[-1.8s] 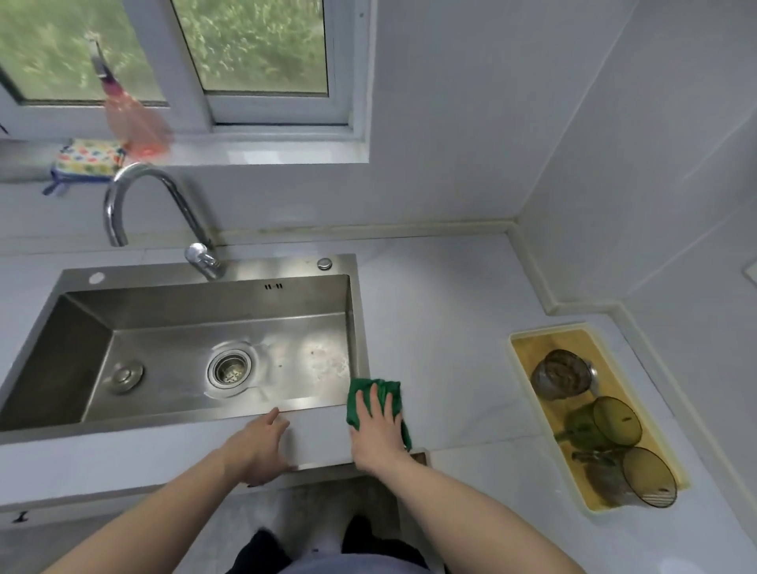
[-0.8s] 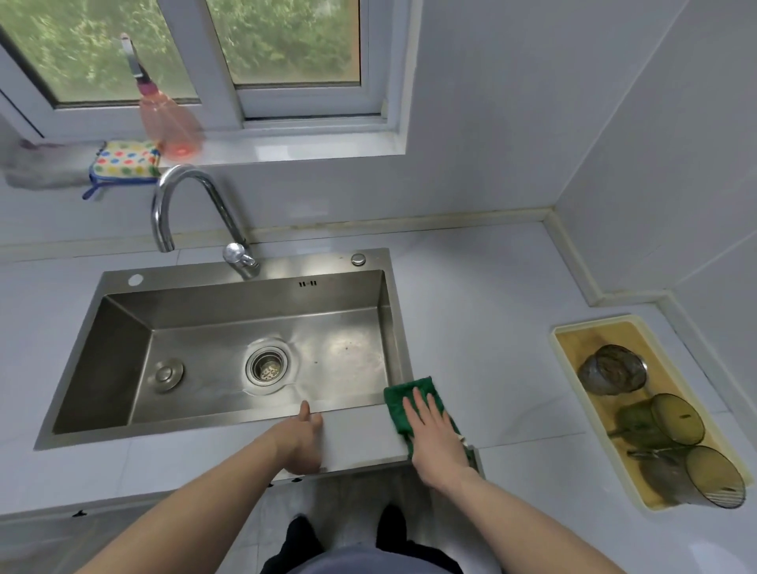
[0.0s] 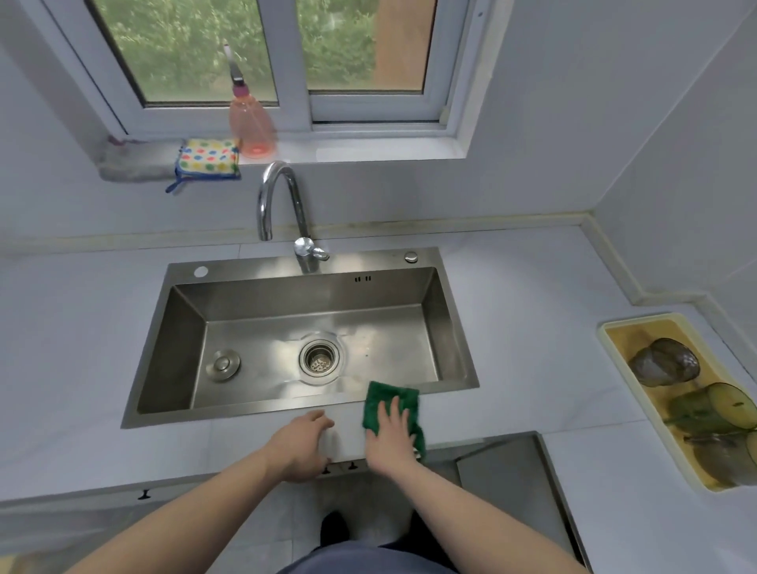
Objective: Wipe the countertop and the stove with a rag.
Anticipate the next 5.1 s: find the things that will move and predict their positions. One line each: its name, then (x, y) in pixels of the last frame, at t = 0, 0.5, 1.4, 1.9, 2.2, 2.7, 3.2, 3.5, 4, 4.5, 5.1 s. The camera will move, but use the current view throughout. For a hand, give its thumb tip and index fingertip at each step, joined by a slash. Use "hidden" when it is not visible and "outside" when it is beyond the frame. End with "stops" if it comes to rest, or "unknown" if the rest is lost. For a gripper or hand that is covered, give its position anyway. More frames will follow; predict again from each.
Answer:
green rag: (394, 417) (365, 417) (213, 429) (25, 444) (28, 439) (58, 447) outside outside outside (5, 300) (140, 276)
left hand: (329, 456)/(333, 416) (367, 440)/(371, 390) (220, 441)/(199, 410) (31, 456)/(5, 434) (50, 445)/(15, 430) (67, 450)/(32, 435) outside outside (8, 341)/outside (21, 301)/(5, 280) (145, 289)/(158, 257)
right hand: (371, 431)/(383, 399) (428, 414)/(428, 387) (308, 422)/(303, 383) (207, 443)/(217, 402) (201, 451)/(212, 401) (199, 451)/(215, 401) (100, 426)/(116, 379) (103, 412)/(121, 369) (113, 374)/(133, 336) (128, 363)/(154, 313) (126, 359)/(150, 308)

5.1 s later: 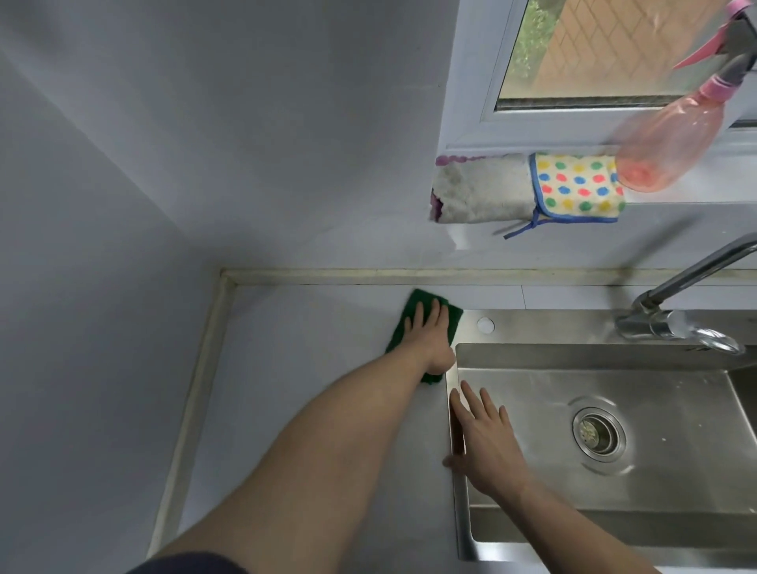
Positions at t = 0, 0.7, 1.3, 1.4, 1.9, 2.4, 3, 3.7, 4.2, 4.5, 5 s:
green rag: (425, 331) (261, 333) (428, 354) (423, 361) (238, 428) (408, 552) outside outside outside outside outside
left hand: (438, 353)/(439, 304) (268, 346)/(259, 304) (439, 388)/(449, 336) (421, 392)/(430, 340) (250, 445)/(233, 403) outside/(421, 523) outside/(360, 546) outside outside/(536, 554) outside/(588, 552) outside/(619, 556)
right hand: (442, 456)/(455, 384) (404, 456)/(448, 385) (428, 490)/(452, 413) (440, 511)/(462, 436) (477, 573)/(504, 502) outside/(540, 537) outside outside outside outside outside

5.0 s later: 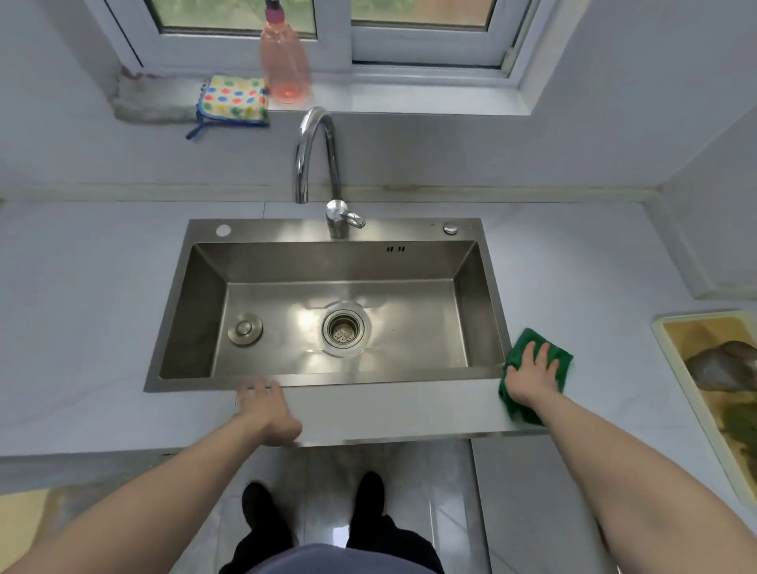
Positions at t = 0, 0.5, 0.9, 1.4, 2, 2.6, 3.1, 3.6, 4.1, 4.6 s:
green rag: (536, 373) (519, 314) (547, 335) (596, 422) (421, 403) (312, 418) (322, 417) (203, 315) (64, 189) (90, 96)
left hand: (286, 414)/(267, 376) (334, 426)/(313, 378) (329, 438)/(318, 375) (327, 436)/(319, 374) (308, 449)/(308, 397) (288, 441)/(279, 416) (300, 419)/(292, 417) (187, 305)/(169, 285) (47, 148)/(19, 117) (53, 65)/(49, 39)
right hand: (510, 368)/(532, 348) (494, 314)/(508, 290) (527, 336)/(538, 312) (568, 413)/(595, 396) (383, 407)/(409, 373) (333, 408)/(327, 375) (377, 406)/(371, 370) (237, 302)/(259, 249) (71, 197)/(60, 144) (83, 78)/(93, 83)

